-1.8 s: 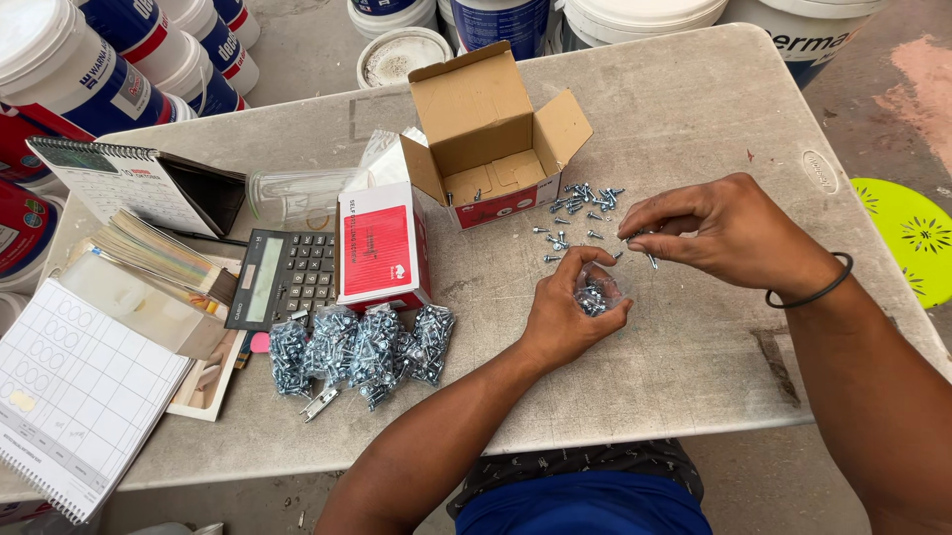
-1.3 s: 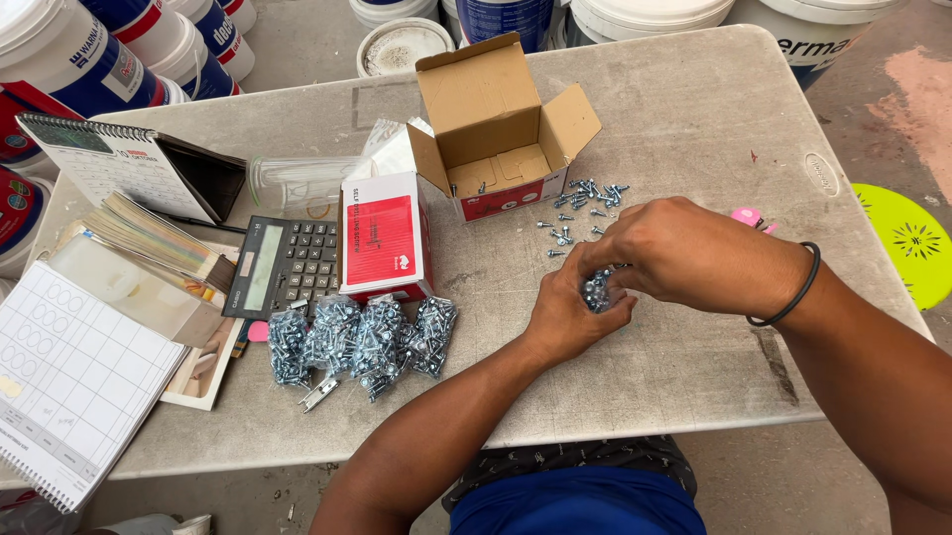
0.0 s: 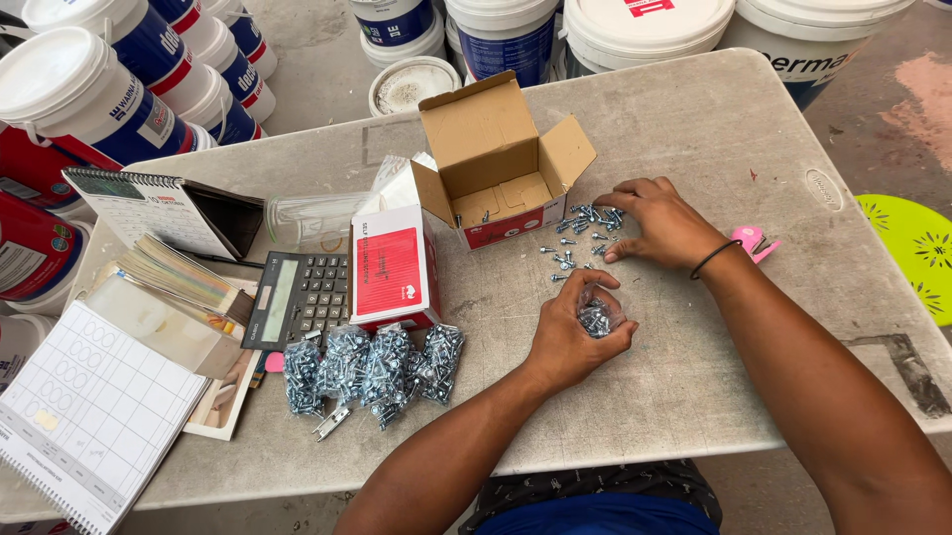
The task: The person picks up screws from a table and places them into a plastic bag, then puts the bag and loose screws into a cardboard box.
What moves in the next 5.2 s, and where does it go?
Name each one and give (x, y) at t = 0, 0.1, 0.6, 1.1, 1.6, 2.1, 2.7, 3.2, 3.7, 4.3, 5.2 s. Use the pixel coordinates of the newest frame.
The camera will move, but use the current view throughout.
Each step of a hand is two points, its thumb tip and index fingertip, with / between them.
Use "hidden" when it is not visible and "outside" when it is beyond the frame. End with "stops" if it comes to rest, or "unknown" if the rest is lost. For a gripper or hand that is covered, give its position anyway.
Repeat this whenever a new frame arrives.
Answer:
small clear plastic bag of screws: (598, 315) (598, 315) (596, 315) (596, 315) (601, 318) (603, 318) (603, 316) (612, 332) (610, 329) (609, 328) (597, 319)
small bunch of silver screws: (610, 218) (605, 228) (615, 237) (625, 248) (622, 305) hidden hidden hidden hidden hidden hidden
small bunch of silver screws: hidden hidden hidden (581, 224) (581, 224) (581, 224) (581, 224) (581, 224) (573, 239) (604, 268) (623, 265)
left hand: (629, 326)/(614, 286) (630, 325)/(615, 287) (628, 324)/(613, 286) (628, 328)/(612, 285) (638, 328)/(613, 286) (637, 326)/(615, 281) (637, 330)/(617, 284) (643, 349)/(627, 306) (643, 346)/(626, 306) (638, 344)/(622, 299) (628, 332)/(608, 281)
right hand: (600, 262)/(597, 202) (599, 253)/(591, 214) (612, 247)/(604, 243) (630, 253)/(616, 235) (629, 321)/(599, 303) (626, 301)/(619, 300) (620, 263)/(615, 253) (605, 241)/(604, 217) (584, 248)/(576, 229) (614, 275)/(611, 260) (626, 269)/(613, 257)

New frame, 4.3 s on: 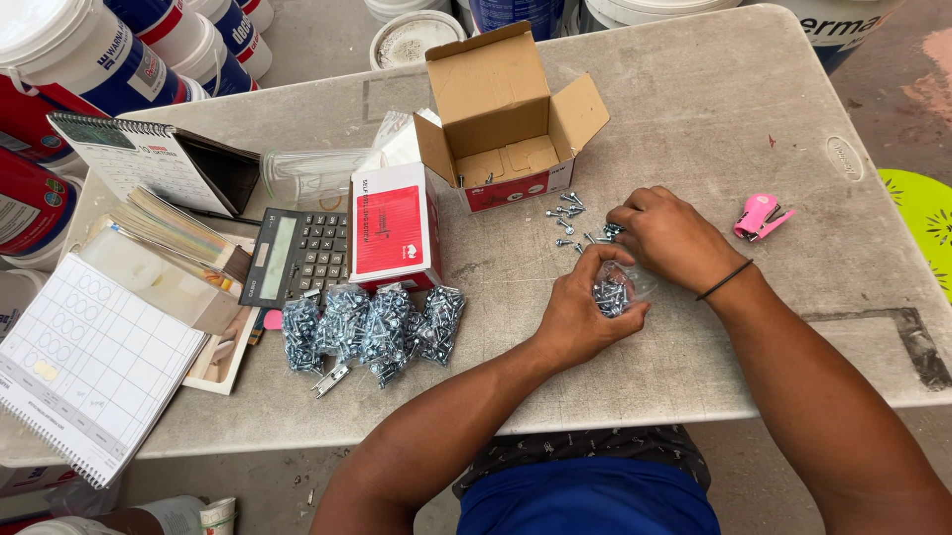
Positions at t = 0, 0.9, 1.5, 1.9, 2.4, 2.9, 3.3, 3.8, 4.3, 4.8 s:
small clear plastic bag of screws: (613, 293) (602, 284) (606, 284) (606, 284) (607, 287) (607, 285) (633, 316) (622, 300) stops
small bunch of silver screws: (611, 232) (631, 228) (649, 226) (625, 260) (615, 272) hidden hidden hidden hidden hidden
small bunch of silver screws: (567, 213) (567, 213) (567, 213) (567, 213) (567, 213) (567, 213) (567, 213) (565, 221) (588, 229) (610, 236)
left hand: (643, 310)/(628, 264) (633, 297)/(615, 244) (637, 302)/(622, 254) (637, 299)/(617, 252) (634, 298)/(616, 251) (638, 297)/(617, 251) (654, 331)/(651, 293) (646, 315)/(634, 286) (643, 303)/(625, 279) (646, 307)/(627, 271)
right hand: (620, 242)/(618, 226) (633, 235)/(620, 222) (654, 233)/(642, 214) (632, 281)/(612, 257) (627, 293)/(600, 269) (628, 263)/(613, 242) (628, 272)/(614, 216) (542, 244)/(558, 194) (570, 233)/(569, 218) (619, 263)/(598, 251)

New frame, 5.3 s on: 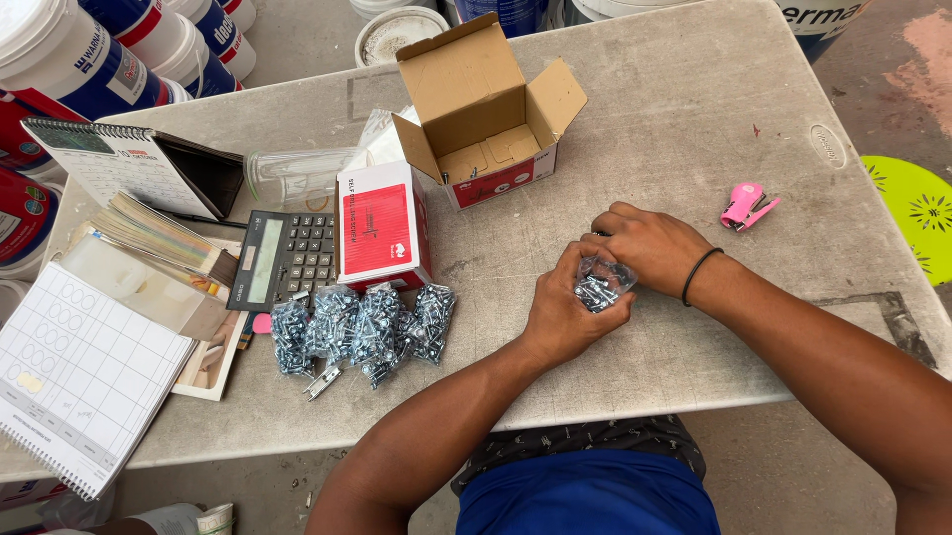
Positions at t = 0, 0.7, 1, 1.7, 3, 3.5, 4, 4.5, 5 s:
small clear plastic bag of screws: (601, 285) (605, 288) (603, 291) (600, 291) (598, 291) (547, 251) (565, 263) (566, 267) (558, 262)
small bunch of silver screws: (610, 226) (632, 220) (628, 258) hidden hidden hidden hidden hidden hidden
left hand: (630, 293)/(607, 259) (635, 305)/(615, 261) (634, 303)/(611, 262) (634, 302)/(610, 260) (621, 302)/(605, 257) (578, 247)/(539, 206) (604, 270)/(567, 219) (599, 273)/(568, 219) (594, 262)/(557, 218)
right hand: (605, 254)/(604, 252) (631, 235)/(623, 214) (635, 284)/(607, 260) (598, 275)/(584, 260) (629, 284)/(621, 242) (621, 272)/(614, 266) (609, 239)/(608, 228) (568, 264)/(557, 247) (583, 271)/(582, 265)

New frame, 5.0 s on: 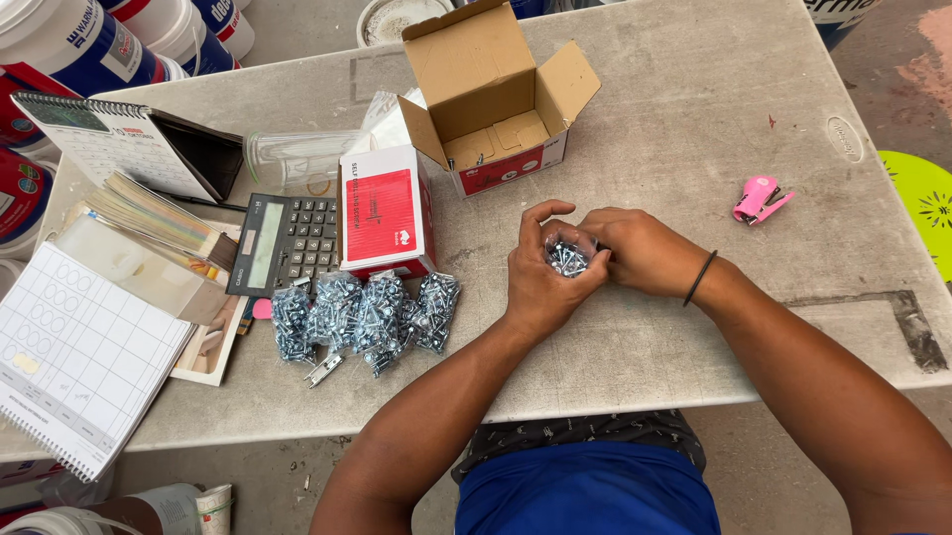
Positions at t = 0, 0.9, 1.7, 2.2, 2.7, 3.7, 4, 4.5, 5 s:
small clear plastic bag of screws: (567, 254) (570, 256) (585, 250) (590, 254) (593, 253) (583, 259) (585, 247) stops
left hand: (603, 255)/(566, 209) (615, 258)/(575, 210) (613, 275)/(592, 210) (605, 283)/(595, 211) (603, 288)/(603, 207) (595, 282)/(601, 198) (601, 271)/(592, 197) (591, 234)/(582, 215) (554, 219)/(562, 213)
right hand: (590, 264)/(590, 258) (579, 286)/(569, 240) (599, 253)/(615, 247) (593, 234)/(602, 210) (602, 228)/(601, 218) (607, 272)/(579, 245) (597, 236)/(604, 241) (612, 251)/(615, 239) (606, 240)/(616, 242)

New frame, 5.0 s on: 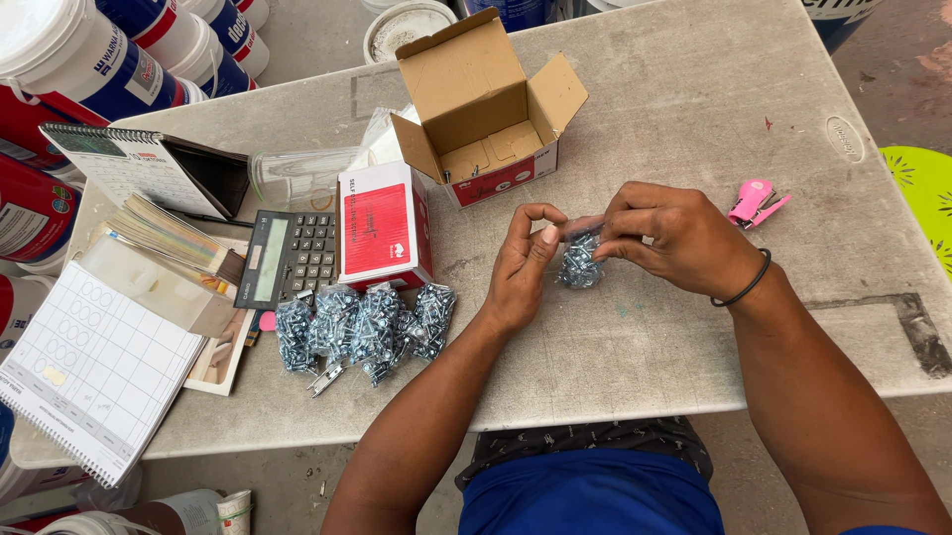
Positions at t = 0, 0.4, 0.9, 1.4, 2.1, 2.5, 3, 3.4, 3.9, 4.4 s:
small clear plastic bag of screws: (580, 259) (590, 246) (591, 246) (592, 248) (595, 246) (595, 246) (594, 250) (597, 246) (593, 242) (588, 250)
left hand: (545, 228)/(554, 221) (595, 256)/(581, 221) (583, 238)/(575, 244) (607, 258)/(567, 215) (589, 225)/(581, 224) (589, 224)/(602, 197) (589, 231)/(580, 231) (598, 242)/(588, 210) (594, 215)/(591, 214) (592, 216)/(586, 218)
right hand: (595, 248)/(606, 250) (602, 245)/(617, 241) (604, 260)/(603, 190) (601, 233)/(603, 222) (613, 214)/(609, 212) (612, 209)/(606, 205) (608, 219)/(605, 219) (614, 209)/(608, 212) (610, 219)/(611, 211) (601, 223)/(591, 217)

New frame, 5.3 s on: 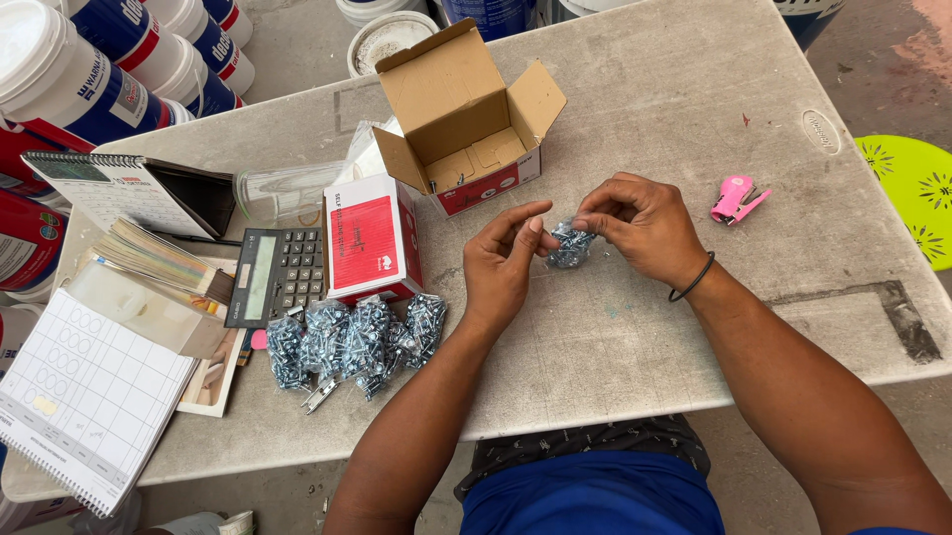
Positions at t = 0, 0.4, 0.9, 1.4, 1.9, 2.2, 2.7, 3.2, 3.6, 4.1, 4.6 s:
left hand: (539, 219)/(549, 201) (571, 230)/(569, 217) (578, 233)/(568, 208) (568, 228)/(564, 223) (564, 237)/(567, 231) (571, 233)/(569, 219) (569, 241)/(567, 233) (561, 233)/(571, 233) (565, 238)/(568, 227) (570, 239)/(565, 228) (563, 239)/(561, 231)
right hand: (577, 214)/(579, 209) (576, 221)/(577, 213) (580, 220)/(579, 212) (579, 228)/(569, 218) (574, 230)/(566, 234) (576, 223)/(578, 238) (574, 229)/(584, 243) (582, 232)/(575, 222) (577, 219)/(579, 228) (566, 223)/(585, 238) (572, 231)/(572, 227)

